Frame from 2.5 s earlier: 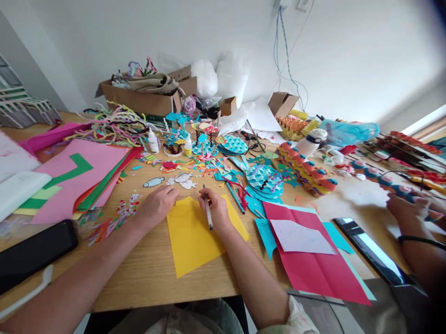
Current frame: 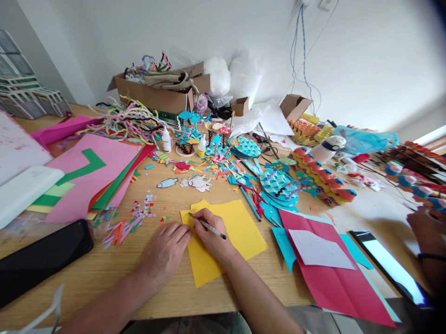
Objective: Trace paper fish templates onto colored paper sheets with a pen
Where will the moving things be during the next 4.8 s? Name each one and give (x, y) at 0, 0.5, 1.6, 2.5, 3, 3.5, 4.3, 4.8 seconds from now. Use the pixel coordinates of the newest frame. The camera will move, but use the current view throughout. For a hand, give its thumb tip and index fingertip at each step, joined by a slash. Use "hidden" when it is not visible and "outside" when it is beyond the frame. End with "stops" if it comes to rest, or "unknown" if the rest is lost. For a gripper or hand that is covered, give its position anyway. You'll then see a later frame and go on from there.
right hand: (197, 221)/(192, 220) (199, 223)/(196, 225) (196, 220)/(192, 220) (197, 221)/(194, 222) (198, 223)/(195, 224) (199, 221)/(196, 223) (200, 225)/(199, 227) (198, 224)/(195, 225)

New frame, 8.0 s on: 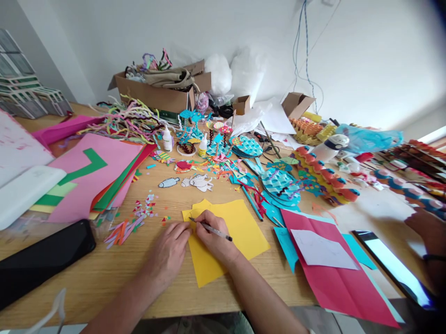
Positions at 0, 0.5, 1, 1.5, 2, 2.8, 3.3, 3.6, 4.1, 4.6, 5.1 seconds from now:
pen: (212, 229) (218, 225) (274, 235) (268, 255) (258, 250) (258, 257) stops
left hand: (181, 239)/(194, 232) (181, 238)/(194, 231) (180, 239)/(193, 231) (207, 264)/(224, 259) (209, 265)/(221, 256) (176, 187)/(182, 177) (182, 184)/(189, 179) (187, 183)/(194, 180) (199, 192)/(210, 188) (190, 183)/(198, 181) (193, 177)/(200, 178)
right hand: (199, 224)/(196, 225) (203, 220)/(202, 222) (250, 218)/(248, 219) (262, 242)/(256, 230) (253, 242)/(250, 226) (253, 245)/(246, 232) stops

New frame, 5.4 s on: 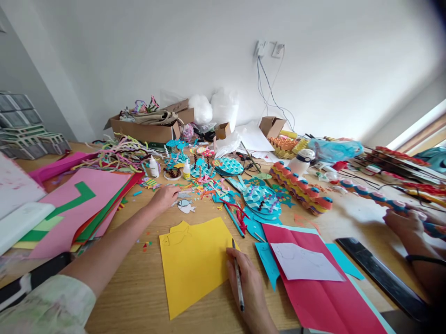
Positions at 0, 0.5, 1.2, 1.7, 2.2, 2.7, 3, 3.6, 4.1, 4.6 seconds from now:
pen: (238, 276) (237, 276) (237, 275) (237, 275) (237, 275) (237, 276) (237, 275) (237, 275) (248, 254) (230, 224)
white paper fish template: (183, 203) (183, 203) (181, 200) (179, 195) (181, 202) stops
pale blue paper fish template: (151, 208) (151, 208) (151, 208) (151, 208) (151, 208) (151, 208) (152, 207) (151, 207) (187, 225) (204, 232)
left hand: (176, 193)/(180, 196) (170, 205)/(174, 208) (172, 200)/(176, 199) (180, 197)/(177, 197) (158, 198)/(158, 196) (150, 209)/(152, 207) (150, 209)/(152, 205) (152, 209)/(152, 201) (187, 219)/(185, 211) (194, 233)/(193, 230)
right hand: (234, 263)/(227, 251) (233, 263)/(226, 251) (232, 263)/(225, 251) (233, 263)/(225, 251) (231, 262)/(225, 252) (232, 262)/(225, 251) (233, 263)/(225, 251) (231, 262)/(224, 251) (231, 238)/(231, 226) (216, 221)/(216, 216)

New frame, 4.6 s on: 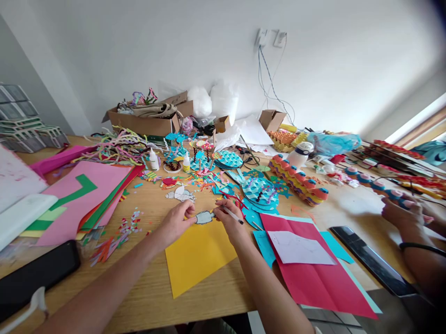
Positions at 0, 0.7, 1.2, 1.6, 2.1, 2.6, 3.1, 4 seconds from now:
pen: (229, 213) (222, 214) (216, 234) (206, 240) (208, 240) (208, 240) (210, 237) (197, 244)
pale blue paper fish template: (205, 217) (202, 218) (186, 237) (182, 242) (187, 241) (188, 242) (183, 240) (172, 242)
left hand: (194, 222)/(194, 219) (192, 266)/(202, 262) (162, 264)/(180, 257) (168, 266)/(182, 259) (173, 266)/(187, 261) (173, 267)/(185, 264) (170, 268)/(183, 263) (165, 266)/(174, 253)
right hand: (216, 210)/(216, 206) (215, 210)/(215, 208) (203, 227)/(202, 223) (198, 234)/(194, 229) (201, 234)/(196, 229) (201, 235)/(196, 228) (198, 232)/(196, 226) (194, 234)/(189, 229)

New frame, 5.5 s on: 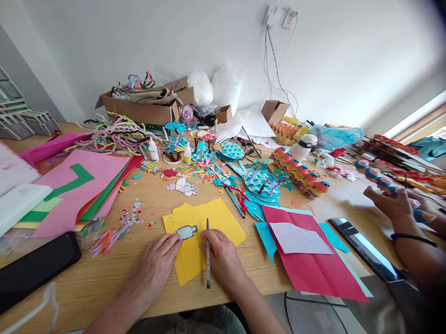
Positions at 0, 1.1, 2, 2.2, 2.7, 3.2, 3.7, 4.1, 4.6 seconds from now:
pen: (208, 253) (202, 237) (195, 241) stops
left hand: (171, 252)/(183, 243) (174, 251)/(184, 242) (174, 253)/(186, 242) (173, 253)/(185, 242) (172, 253)/(182, 241) (174, 252)/(184, 242) (173, 253)/(184, 242) (161, 262)/(175, 253) (168, 240)/(180, 239)
right hand: (207, 246)/(199, 239) (197, 227)/(191, 227) (191, 232)/(184, 231) stops

